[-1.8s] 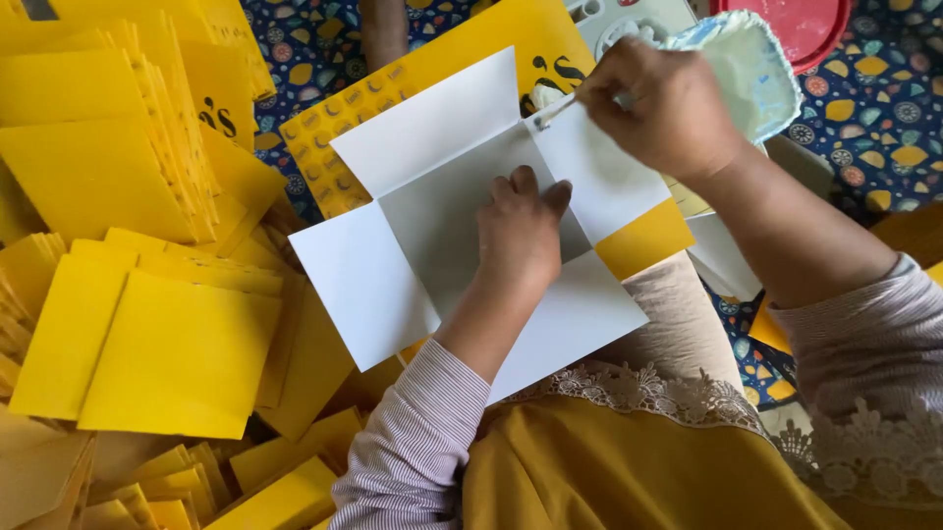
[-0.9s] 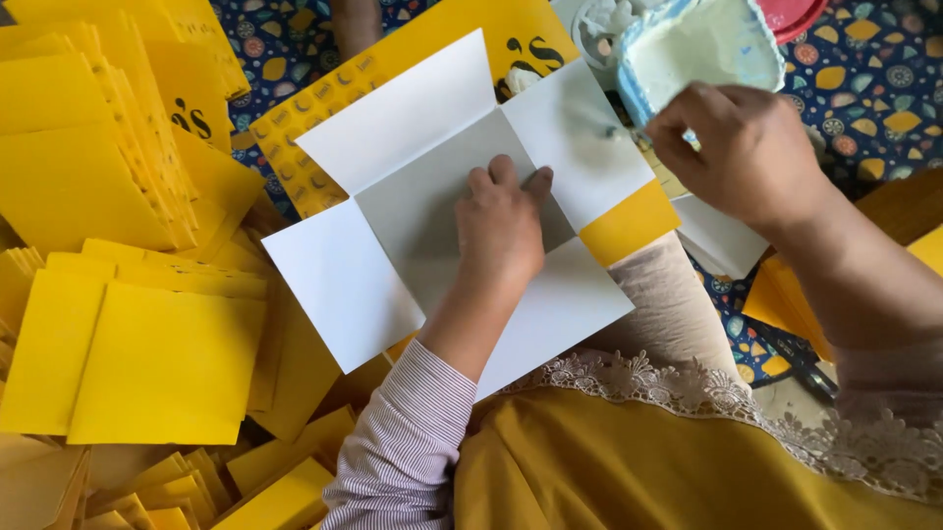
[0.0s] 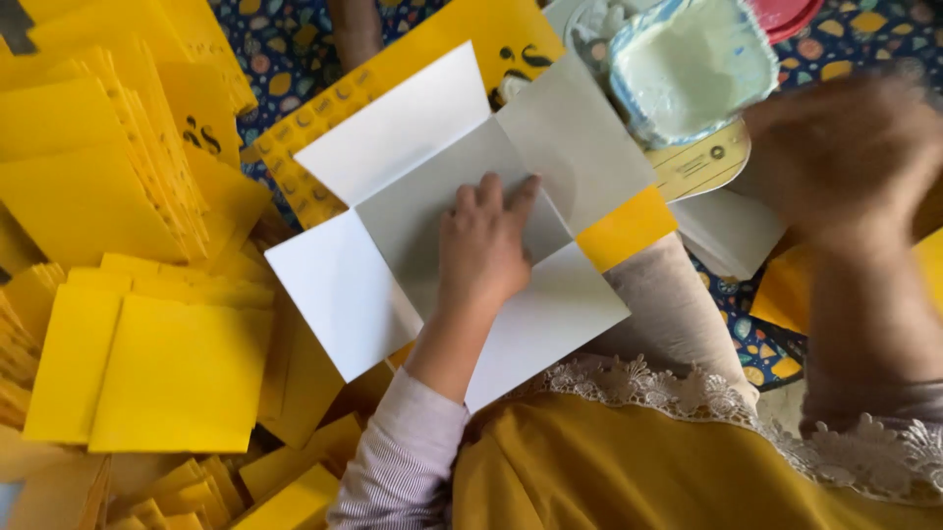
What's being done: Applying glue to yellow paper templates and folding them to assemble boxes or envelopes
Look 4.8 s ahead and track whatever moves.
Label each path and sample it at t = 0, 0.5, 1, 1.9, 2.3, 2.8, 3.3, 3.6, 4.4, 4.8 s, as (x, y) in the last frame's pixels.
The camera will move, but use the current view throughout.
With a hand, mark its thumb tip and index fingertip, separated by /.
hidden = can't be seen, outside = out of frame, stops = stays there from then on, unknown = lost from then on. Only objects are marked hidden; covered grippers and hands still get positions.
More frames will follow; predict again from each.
thin glue applicator stick: (671, 138) (711, 69) (731, 80) (484, 115) (437, 64) (398, 55) (318, 105) (283, 128) (461, 125) (463, 125)
left hand: (509, 245)/(530, 177) (493, 220)/(497, 202) (500, 220)/(496, 199) (494, 222)/(479, 170) (496, 224)/(477, 168) (493, 220)/(470, 166) (485, 221)/(468, 169) (485, 219)/(466, 165) (488, 220)/(470, 167) (499, 221)/(470, 171)
right hand: (764, 174)/(776, 175) (748, 54)/(760, 45) (800, 54)/(838, 55) (513, 108)/(519, 106) (458, 43)/(466, 42) (416, 36)/(417, 33) (324, 81)/(329, 83) (282, 102)/(289, 99) (485, 107)/(494, 107) (491, 118)/(491, 119)

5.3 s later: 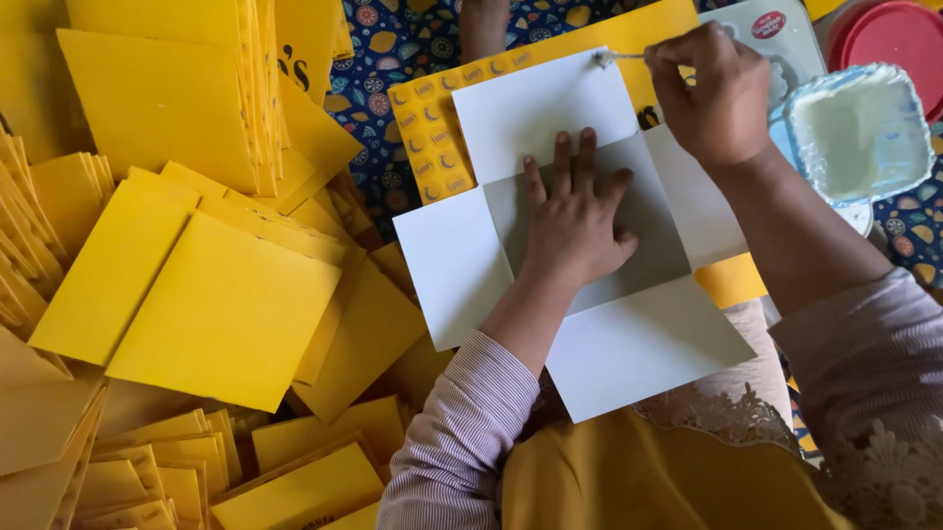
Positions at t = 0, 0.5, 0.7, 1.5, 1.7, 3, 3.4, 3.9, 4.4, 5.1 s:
yellow and white paper box template: (586, 228) (588, 228) (593, 230) (596, 220) (593, 224) (584, 234) (585, 229) (588, 230) (589, 214) (588, 209)
thin glue applicator stick: (634, 56) (567, 60) (514, 76) (501, 168) (496, 156) (703, 72) (929, 153) (908, 147) (681, 136) (492, 163)
left hand: (622, 233)/(618, 175) (622, 229)/(622, 172) (624, 232)/(621, 176) (627, 218)/(606, 151) (630, 214)/(602, 150) (611, 238)/(617, 180) (617, 226)/(622, 169) (615, 227)/(617, 175) (624, 217)/(610, 169) (629, 224)/(601, 170)
right hand: (657, 49)/(673, 57) (596, 48)/(598, 46) (534, 54)/(541, 56) (531, 161)/(530, 156) (528, 146)/(526, 139) (739, 68)/(755, 70) outside outside (782, 114)/(800, 118) (524, 140)/(546, 129)

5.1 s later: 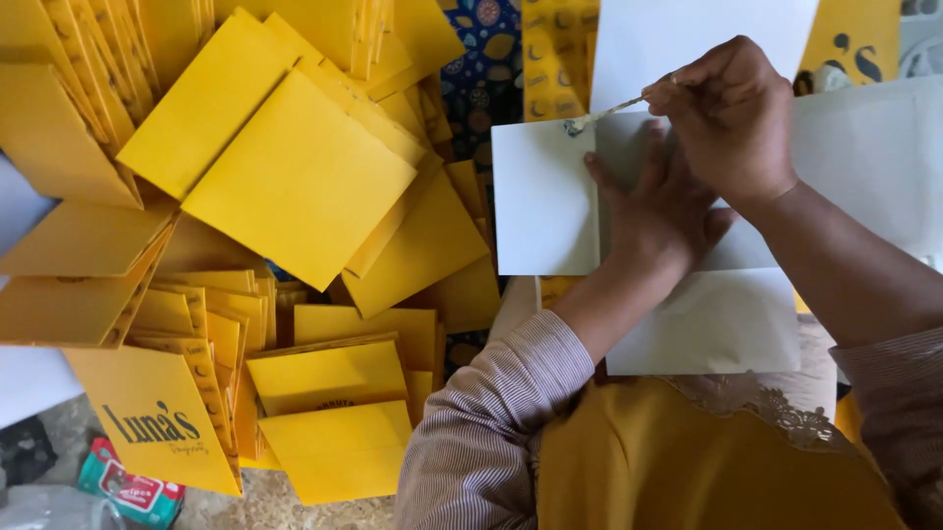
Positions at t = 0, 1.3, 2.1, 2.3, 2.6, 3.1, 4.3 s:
yellow and white paper box template: (693, 188) (693, 165) (690, 170) (688, 170) (684, 175) (682, 178) (670, 184)
thin glue applicator stick: (617, 107) (525, 233) (602, 228) (603, 229) (556, 237) (553, 207) outside
left hand: (733, 215)/(722, 150) (733, 187)/(737, 125) (711, 158)/(717, 115) (713, 166)/(718, 124) (714, 187)/(718, 128) (716, 189)/(727, 143) (709, 197)/(707, 150)
right hand: (661, 91)/(692, 83) (547, 230)/(556, 217) (630, 215)/(633, 212) (627, 218)/(629, 213) (551, 228)/(553, 224) (583, 207)/(596, 200) outside

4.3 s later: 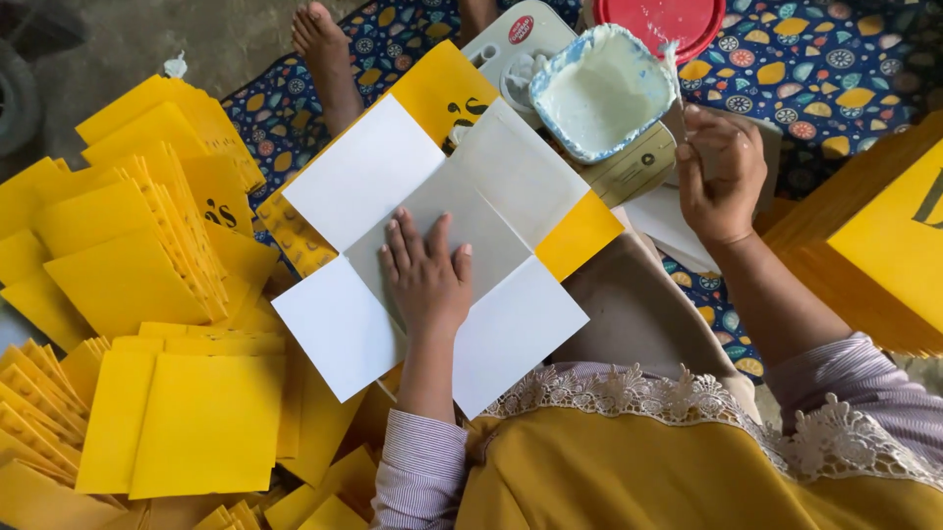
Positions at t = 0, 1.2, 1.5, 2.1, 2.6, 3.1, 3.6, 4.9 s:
yellow and white paper box template: (436, 256) (438, 255) (438, 255) (438, 256) (428, 261) (415, 266) stops
thin glue applicator stick: (678, 91) hidden hidden (622, 146) stops
left hand: (465, 245)/(442, 218) (467, 244)/(442, 217) (466, 247)/(443, 217) (465, 247)/(442, 216) (464, 247)/(438, 221) (414, 255)/(365, 222) (394, 254)/(372, 218) (394, 265)/(361, 202)
right hand: (680, 140)/(692, 139) (664, 64)/(676, 73) (647, 101)/(665, 109) (636, 147)/(629, 155) (629, 194)/(567, 154) (446, 190)/(424, 178) (450, 213)/(418, 180) (426, 228)/(410, 180)

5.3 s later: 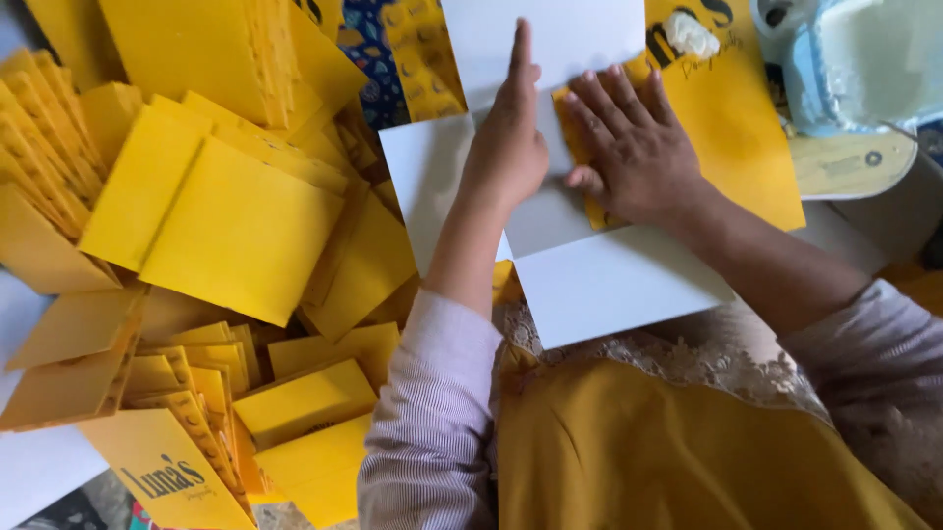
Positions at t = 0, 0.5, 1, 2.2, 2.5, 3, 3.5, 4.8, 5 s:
left hand: (518, 129)/(522, 28) (474, 191)/(437, 137) (539, 178)/(502, 128) (512, 181)/(437, 97) (509, 175)/(416, 79) (516, 232)/(503, 137) (545, 136)/(548, 95) (589, 152)/(567, 88) (561, 144)/(548, 89)
right hand: (564, 182)/(573, 95) (583, 188)/(582, 91) (622, 175)/(599, 90) (593, 159)/(614, 52) (590, 155)/(682, 9) (664, 137)/(640, 55) (583, 113)/(592, 74) outside (878, 175)/outside

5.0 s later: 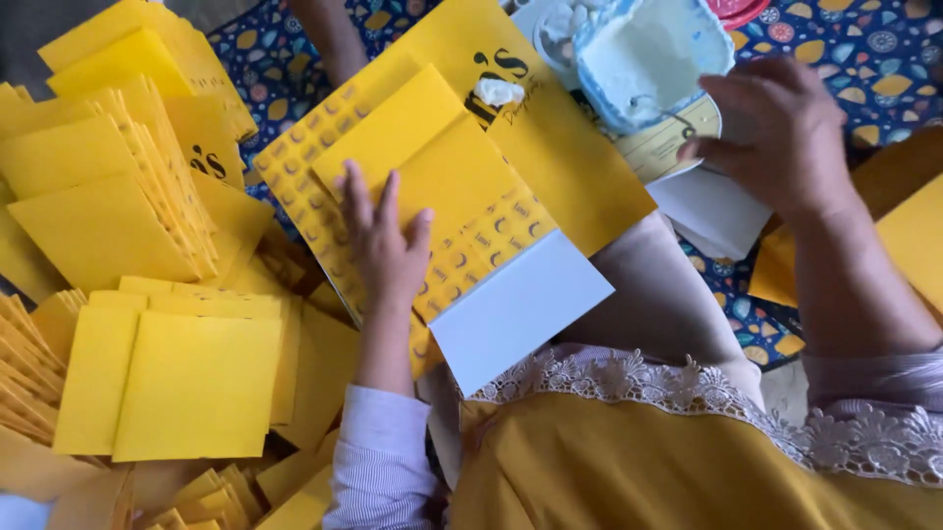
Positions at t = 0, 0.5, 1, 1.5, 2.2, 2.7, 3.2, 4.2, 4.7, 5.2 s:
yellow and white paper box template: (449, 218) (445, 224) (453, 213) (460, 222) (428, 258) (391, 190) (391, 184) (386, 188) (383, 187) (381, 196)
thin glue applicator stick: (676, 118) (672, 69) (678, 90) (728, 78) (754, 92) (737, 104) (705, 132) (522, 173) (551, 209) (549, 251)
left hand: (428, 212)/(398, 173) (404, 220)/(341, 202) (373, 211)/(323, 187) (381, 236)/(362, 210) (358, 359)/(333, 367) (338, 190)/(275, 158) (488, 241)/(467, 186) (494, 247)/(466, 192) (491, 244)/(465, 189) (460, 228)/(454, 180)
right hand: (684, 153)/(709, 80) (696, 55)/(711, 54) (714, 82)/(724, 72) (807, 64)/(802, 72) (835, 82)/(824, 81) (810, 94)/(806, 100) (725, 129)/(738, 144) (533, 167)/(538, 165) (562, 204)/(565, 204) (560, 247)/(569, 255)

